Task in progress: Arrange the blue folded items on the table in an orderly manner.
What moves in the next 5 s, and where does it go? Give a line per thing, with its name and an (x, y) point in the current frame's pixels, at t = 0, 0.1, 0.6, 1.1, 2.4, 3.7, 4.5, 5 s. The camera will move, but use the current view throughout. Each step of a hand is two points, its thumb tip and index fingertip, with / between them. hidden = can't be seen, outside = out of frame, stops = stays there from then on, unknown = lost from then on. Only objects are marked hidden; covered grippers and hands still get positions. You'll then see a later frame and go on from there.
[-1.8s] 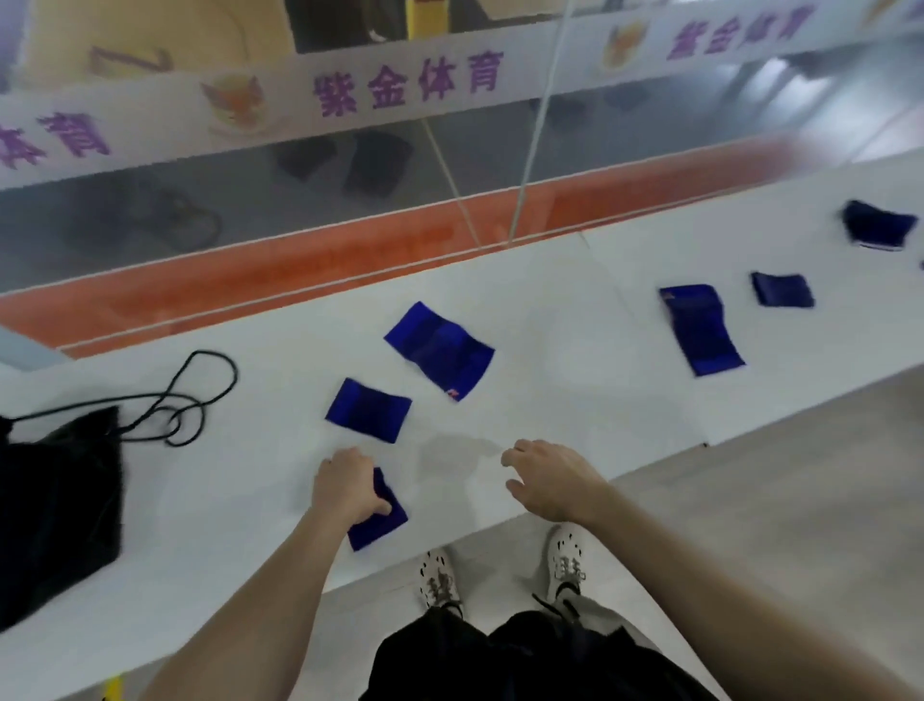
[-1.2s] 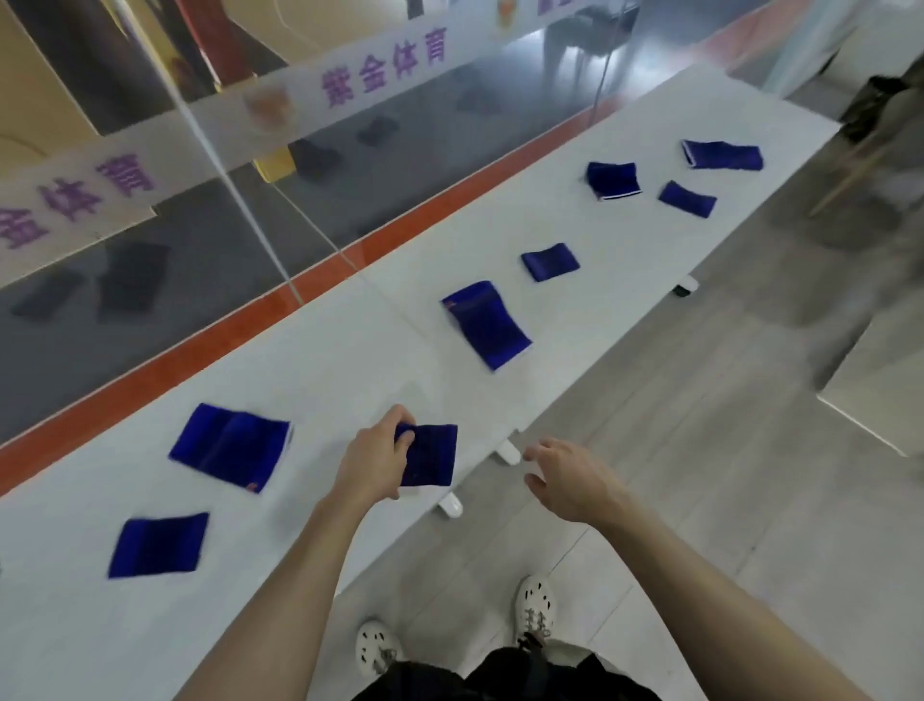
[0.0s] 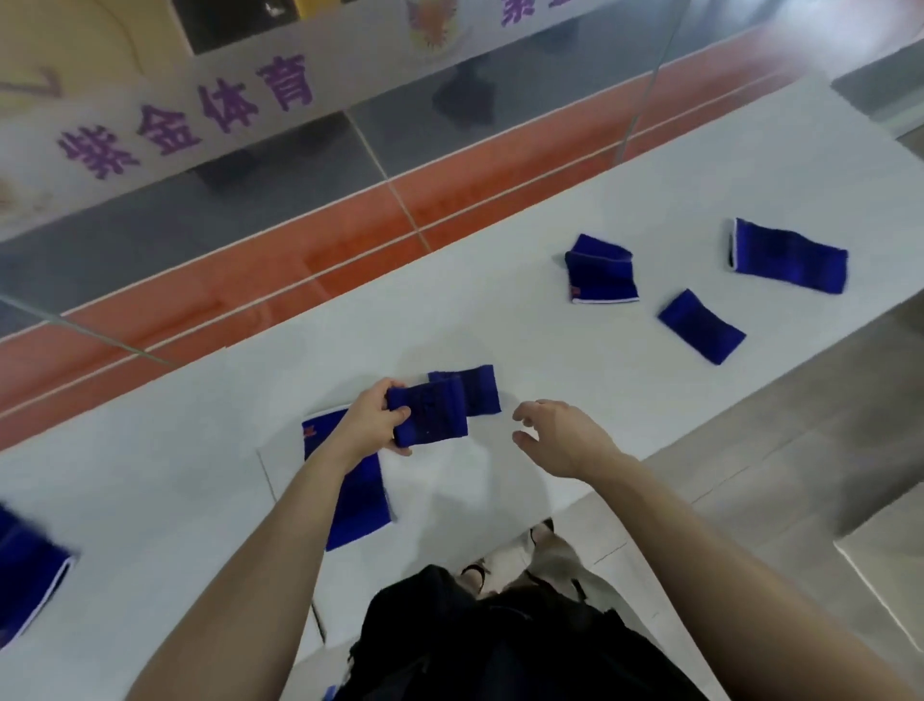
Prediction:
small blue wristband: (429, 412) (434, 407) (461, 382) (466, 399) (437, 399) (381, 582) outside outside
small blue wristband: (475, 389) (475, 389) hidden hidden (441, 405) (387, 592) outside outside
left hand: (406, 415)/(410, 400) (411, 409)/(415, 397) (458, 395)/(441, 378) (446, 401)/(430, 392) (411, 391)/(404, 378) (360, 568)/(334, 574) outside outside
right hand: (517, 431)/(518, 415) (507, 416)/(505, 401) (470, 369)/(462, 365) (500, 400)/(499, 401) (457, 394)/(460, 372) (410, 548)/(412, 546) outside outside

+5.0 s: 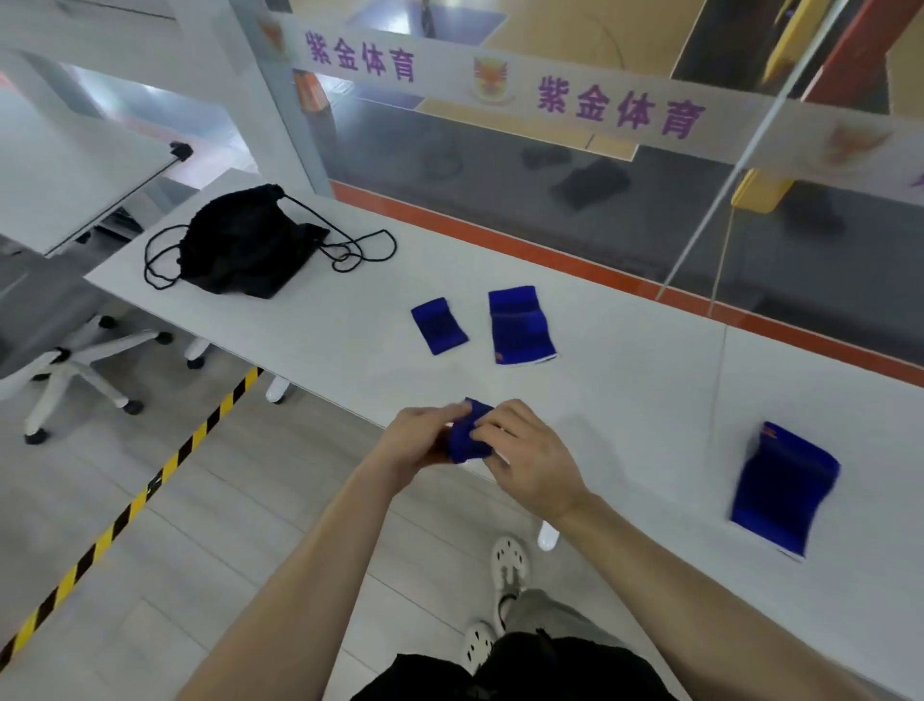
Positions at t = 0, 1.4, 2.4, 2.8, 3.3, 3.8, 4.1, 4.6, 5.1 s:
small blue wristband: (468, 432) (396, 331) (394, 320) stops
small blue wristband: (466, 439) (397, 337) hidden hidden hidden hidden hidden hidden hidden
small blue wristband: (439, 325) (466, 348) (462, 369) (488, 411) (679, 555) outside outside outside outside
left hand: (466, 405)/(468, 422) (386, 335)/(394, 330) (466, 359)/(479, 332) (496, 397)/(498, 384) (711, 536)/(693, 528) outside outside outside outside
right hand: (492, 446)/(480, 435) (450, 365)/(459, 354) (498, 399)/(509, 399) (561, 482)/(574, 482) (762, 700)/(769, 694) outside outside outside outside

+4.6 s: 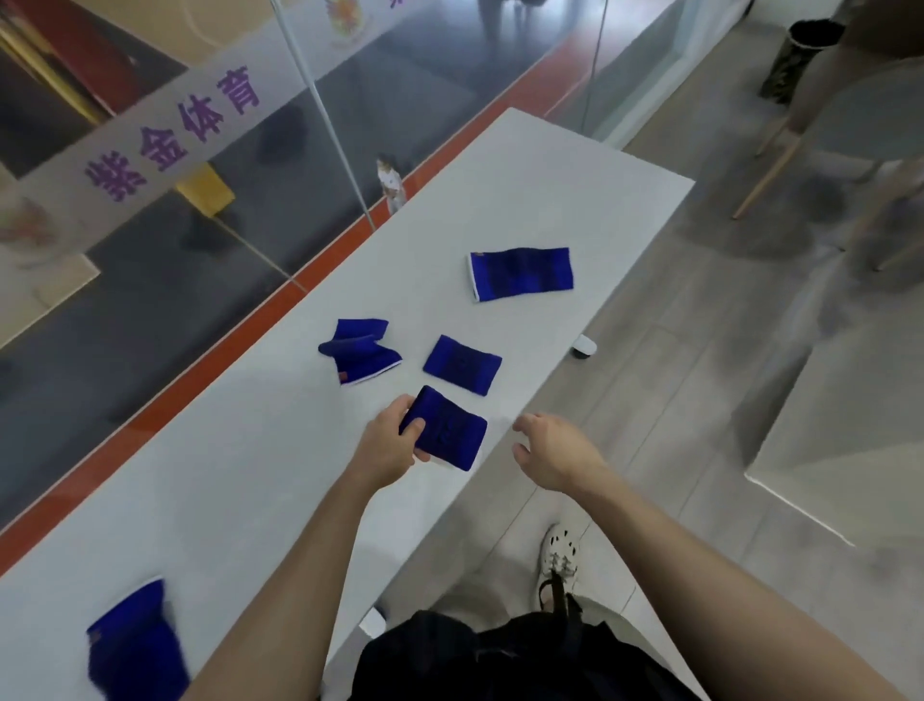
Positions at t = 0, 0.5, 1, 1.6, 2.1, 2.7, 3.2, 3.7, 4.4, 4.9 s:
small blue wristband: (446, 428) (460, 394) (465, 364) (466, 367) (449, 350) (441, 393) (384, 562) outside outside outside
small blue wristband: (462, 364) (462, 364) (464, 369) (467, 375) (452, 359) (443, 400) (390, 565) outside outside outside
left hand: (416, 419)/(424, 412) (433, 382)/(439, 375) (439, 366)/(432, 365) (449, 371)/(434, 363) (436, 346)/(431, 339) (411, 395)/(416, 393) (372, 565)/(362, 570) outside outside outside
right hand: (523, 441)/(520, 424) (495, 402)/(493, 404) (501, 366)/(500, 369) (491, 379)/(503, 368) (481, 356)/(482, 352) (475, 387)/(470, 390) (395, 540)/(412, 538) outside outside outside

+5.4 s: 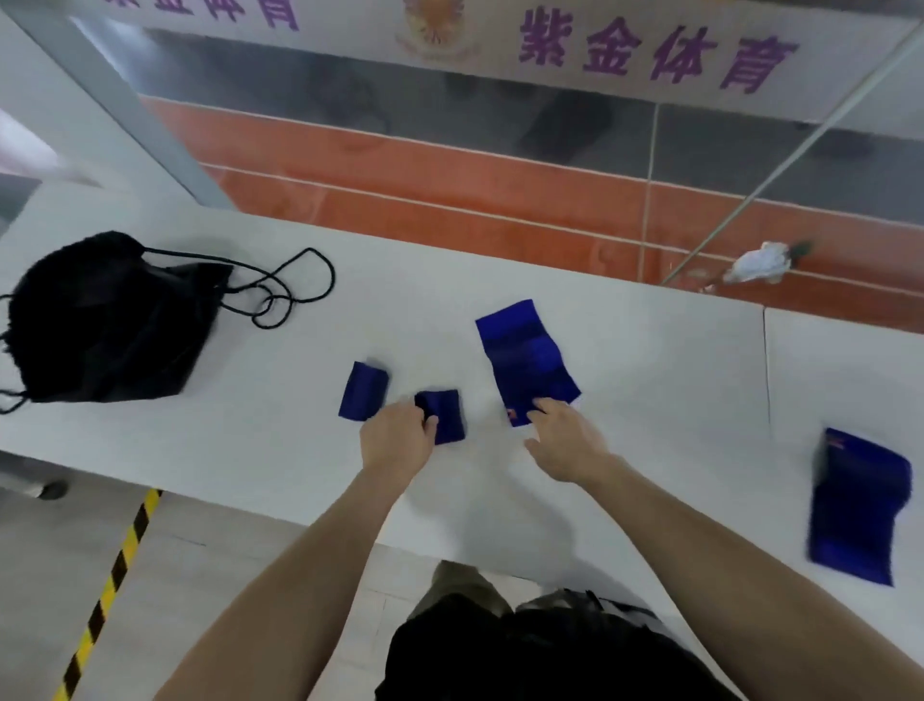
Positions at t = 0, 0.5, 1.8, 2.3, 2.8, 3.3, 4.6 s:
small blue wristband: (442, 415) (423, 397) (409, 401) stops
large blue knee sleeve: (527, 361) (527, 361) (611, 438) (750, 510) (702, 451) (711, 452) (913, 527)
left hand: (429, 413)/(415, 431) (404, 432)/(426, 421) (615, 487)/(604, 485) (744, 456)/(744, 439) (622, 461)/(637, 495) (644, 467)/(650, 459) (880, 538)/(873, 522)
right hand: (527, 434)/(532, 409) (514, 440)/(528, 424) (724, 571)/(737, 529) (797, 525)/(783, 515) (780, 524)/(750, 511) (756, 508)/(749, 476) outside

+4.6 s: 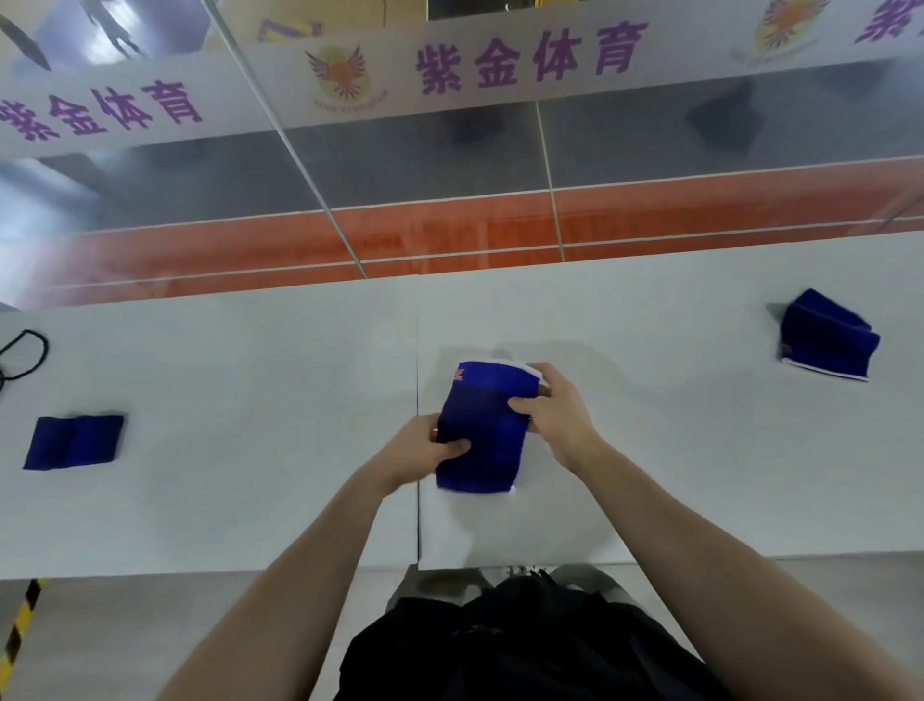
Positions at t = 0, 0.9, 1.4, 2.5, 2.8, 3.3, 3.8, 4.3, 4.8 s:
large blue knee sleeve: (487, 426) (490, 429) (490, 426) (483, 444) (487, 444) (486, 444) (486, 443) (498, 447) (471, 434)
large blue knee sleeve: (487, 437) (493, 439) (494, 436) (483, 452) (487, 453) (485, 452) (483, 452) (496, 456) (471, 442)
left hand: (467, 444)/(472, 432) (463, 454)/(450, 457) (469, 434)/(447, 418) (479, 490)/(447, 470) (457, 507)/(450, 459) (453, 493)/(439, 480) (444, 485)/(432, 476) (491, 441)/(469, 437) (452, 431)/(453, 419)
right hand: (512, 403)/(512, 379) (513, 372)/(509, 369) (516, 380)/(542, 368) (519, 474)/(522, 477) (505, 483)/(517, 495) (522, 401)/(532, 387) (524, 402)/(534, 390) (527, 402)/(536, 396) (499, 422)/(521, 388)

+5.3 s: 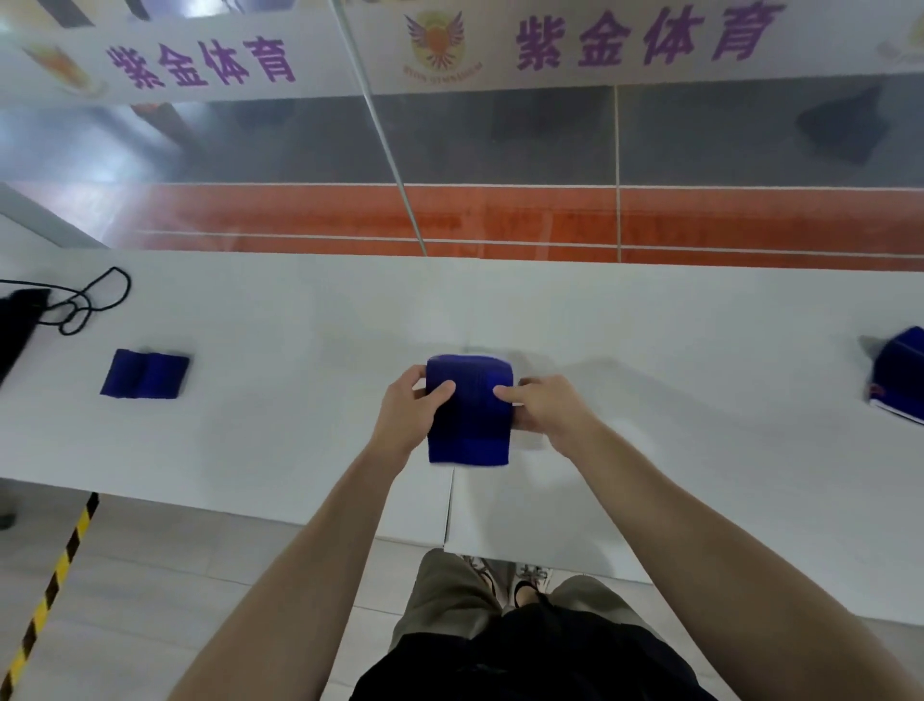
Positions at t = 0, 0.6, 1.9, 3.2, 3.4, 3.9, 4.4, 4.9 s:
large blue knee sleeve: (469, 409) (440, 383) (233, 387) (217, 375) (217, 375) hidden hidden hidden
large blue knee sleeve: (469, 416) (440, 392) (231, 390) hidden hidden hidden hidden hidden
blue sleeve with white trim: (899, 374) (899, 374) (899, 374) (899, 374) (899, 374) (899, 374) (907, 377) (836, 471)
left hand: (449, 381)/(448, 375) (396, 351)/(416, 317) (184, 404)/(185, 385) (470, 467)/(485, 449) (594, 524)/(606, 501) (852, 449)/(847, 428) (905, 449)/(884, 409) (797, 491)/(771, 462)
right hand: (494, 393)/(509, 386) (465, 351)/(461, 334) (238, 420)/(246, 387) (580, 539)/(605, 518) (706, 596)/(730, 577) outside outside outside

